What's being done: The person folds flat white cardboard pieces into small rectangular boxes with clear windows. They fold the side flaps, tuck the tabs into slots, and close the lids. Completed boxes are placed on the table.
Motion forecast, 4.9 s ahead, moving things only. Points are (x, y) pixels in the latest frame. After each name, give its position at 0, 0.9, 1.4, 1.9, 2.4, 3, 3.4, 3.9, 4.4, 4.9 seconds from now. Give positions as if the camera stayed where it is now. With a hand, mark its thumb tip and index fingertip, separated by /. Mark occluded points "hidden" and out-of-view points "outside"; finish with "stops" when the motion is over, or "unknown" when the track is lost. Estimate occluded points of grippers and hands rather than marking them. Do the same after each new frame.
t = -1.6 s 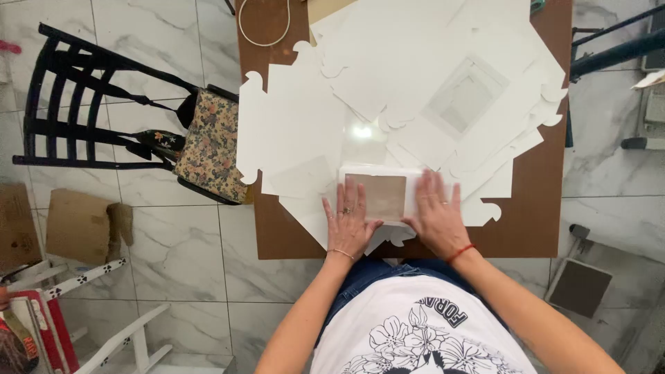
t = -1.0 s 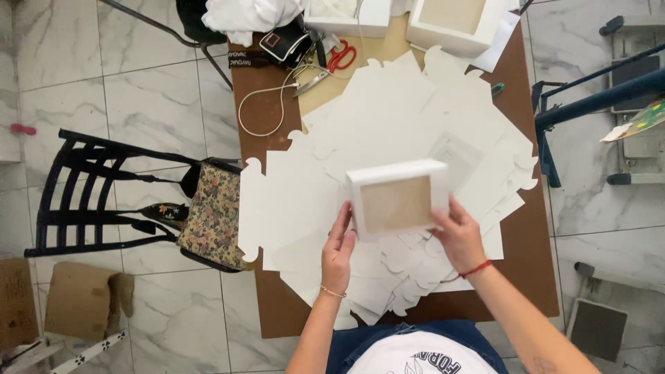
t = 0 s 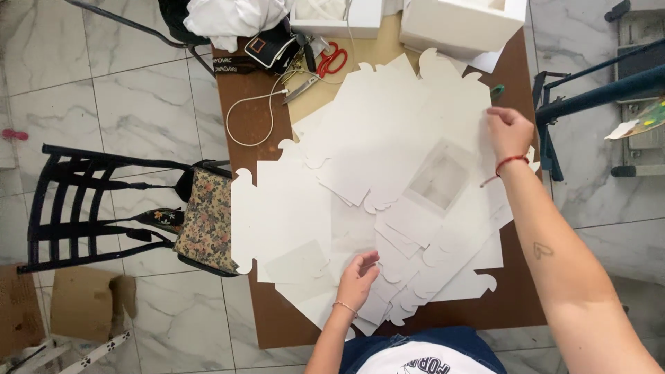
white die-cut cardboard box blank with window: (421, 203) (433, 199) (427, 254) (397, 221) (381, 223) (380, 218) (376, 218) stops
left hand: (376, 268)/(377, 255) (373, 302)/(373, 284) (380, 278)/(345, 285) (344, 288)/(335, 280) (386, 294)/(359, 265) (338, 308)/(324, 297) (344, 310)/(334, 304) (375, 331)/(367, 308) (369, 315)/(370, 299) (361, 288)/(361, 285)
right hand: (492, 119)/(488, 111) (490, 139)/(502, 135) (640, 270)/(607, 287) (477, 266)/(520, 235) (404, 291)/(419, 260) (449, 296)/(452, 283) (439, 308)/(436, 300) (405, 341)/(409, 302) (419, 319)/(409, 306) (428, 287)/(419, 281)

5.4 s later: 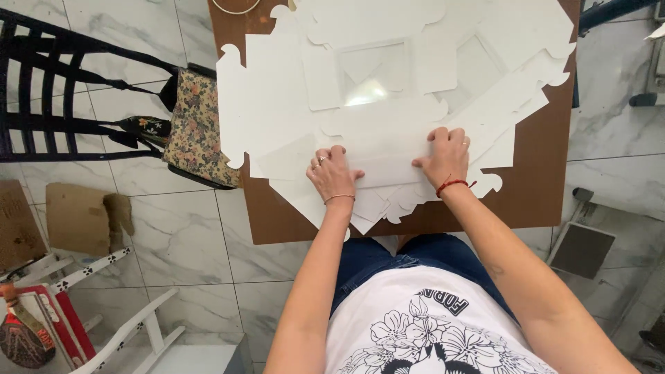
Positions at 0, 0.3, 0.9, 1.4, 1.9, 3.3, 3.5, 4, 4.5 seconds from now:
white die-cut cardboard box blank with window: (380, 109) (385, 107) (382, 108) (385, 115) (389, 131) (400, 140) (404, 140) (402, 131) (400, 138)
left hand: (360, 175)/(342, 155) (338, 150)/(306, 145) (345, 141)/(334, 118) (372, 158)/(355, 133) (337, 125)/(311, 117) (364, 112)/(367, 110) (358, 78)/(345, 50) (362, 79)/(343, 48) (352, 75)/(346, 43)
right hand: (416, 164)/(433, 142) (445, 133)/(461, 124) (439, 123)/(443, 111) (417, 152)/(413, 126) (445, 100)/(461, 87) (420, 87)/(425, 91) (443, 53)/(457, 28) (442, 57)/(450, 44) (428, 64)/(420, 63)

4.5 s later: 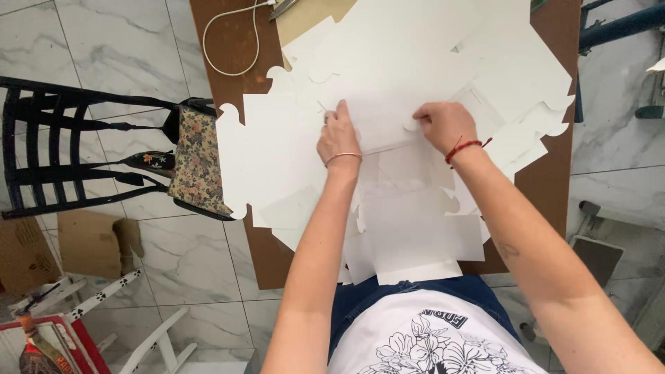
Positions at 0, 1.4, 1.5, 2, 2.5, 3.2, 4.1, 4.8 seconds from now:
white die-cut cardboard box blank with window: (400, 193) (400, 209) (402, 211) (404, 211) (394, 198) (387, 191) (375, 175) (383, 181)
left hand: (350, 134)/(344, 104) (347, 161)/(338, 142) (321, 149)/(305, 137) (364, 231)/(358, 221) (387, 248)/(396, 239) (456, 275)/(432, 240) (418, 229)/(414, 229) (424, 245)/(422, 230)
right hand: (426, 119)/(418, 118) (428, 176)/(426, 123) (441, 158)/(465, 113) (448, 215)/(450, 204) (458, 244)/(467, 236) (435, 243)/(435, 243) (431, 260)/(433, 251) (431, 246)/(433, 244)

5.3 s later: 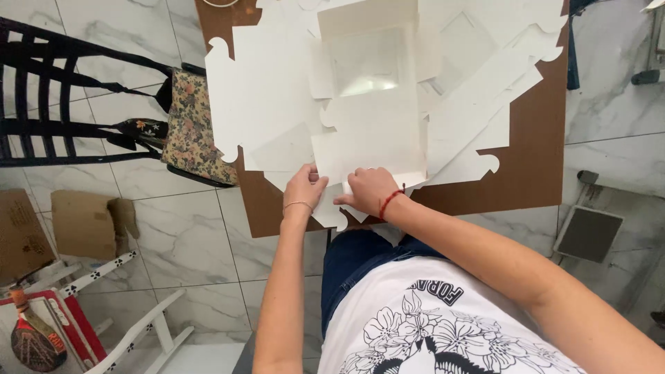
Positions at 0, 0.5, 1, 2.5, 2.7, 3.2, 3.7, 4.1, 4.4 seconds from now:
white die-cut cardboard box blank with window: (372, 101) (387, 94) (402, 93) (408, 98) (408, 98) (399, 88) (397, 86) (382, 95) (370, 109)
left hand: (326, 181)/(320, 171) (340, 172)/(330, 137) (345, 173)/(336, 132) (400, 171)/(398, 164) (402, 170)/(400, 166) (393, 166)/(390, 162) (404, 170)/(398, 166) (370, 167)/(370, 172) (399, 154)/(398, 145)
right hand: (333, 202)/(359, 187) (363, 205)/(371, 205) (376, 202)/(382, 204) (416, 191)/(422, 191) (418, 189)/(422, 192) (410, 179)/(416, 183) (410, 176)/(413, 177) (446, 158)/(454, 152) (446, 123)/(441, 118)

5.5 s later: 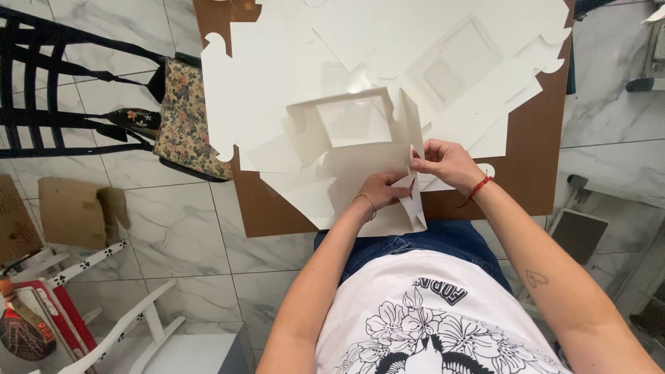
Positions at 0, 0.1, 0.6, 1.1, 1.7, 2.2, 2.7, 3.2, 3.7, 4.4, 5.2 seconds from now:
white die-cut cardboard box blank with window: (364, 158) (364, 164) (368, 173) (379, 186) (384, 185) (391, 191) (389, 190) (393, 199) (386, 168) (386, 180) (387, 186)
left hand: (417, 190)/(412, 177) (418, 194)/(413, 179) (420, 199)/(414, 188) (413, 194)/(419, 197) (417, 195)/(410, 196) (426, 198)/(421, 200) (422, 198)/(419, 200) (431, 194)/(429, 196) (349, 212)/(335, 197) (333, 200)/(339, 200) (335, 210)/(324, 201)
right hand: (406, 163)/(413, 157) (412, 167)/(416, 162) (413, 183)/(420, 172) (422, 190)/(422, 180) (417, 203)/(429, 202) (421, 201)/(442, 195) (426, 193)/(440, 193) (424, 197)/(444, 194) (452, 232)/(451, 231) (361, 156)/(352, 153) (359, 169)/(358, 172)

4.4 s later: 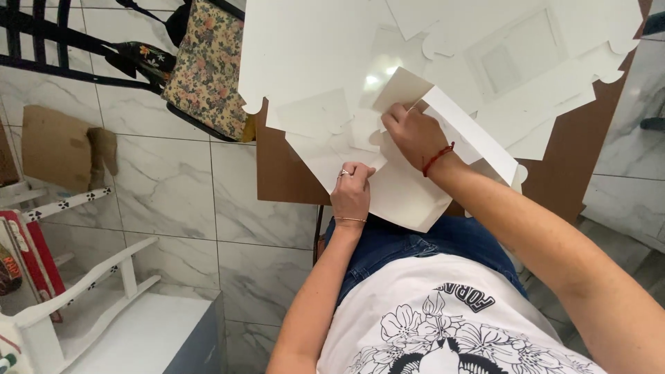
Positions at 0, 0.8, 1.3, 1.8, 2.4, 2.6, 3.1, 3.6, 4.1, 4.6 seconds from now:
white die-cut cardboard box blank with window: (426, 161) (424, 167) (423, 171) (433, 171) (437, 173) (446, 174) (446, 184) (448, 187) (457, 182) (459, 179)
left hand: (365, 173)/(372, 174) (363, 185)/(355, 172) (364, 171)/(364, 172) (381, 169)/(355, 157) (397, 156)/(388, 145) (401, 138)/(398, 148) (428, 149)/(426, 161) (437, 148)/(425, 175) (436, 154)/(426, 174) (428, 150)/(425, 167)
right hand: (404, 131)/(395, 127) (396, 146)/(395, 149) (389, 149)/(387, 159) (385, 159)/(382, 158) (452, 109)/(450, 107) (461, 97)/(462, 94) (450, 142)/(456, 146) (460, 141)/(454, 143) (467, 152)/(459, 139) (471, 151)/(481, 131)

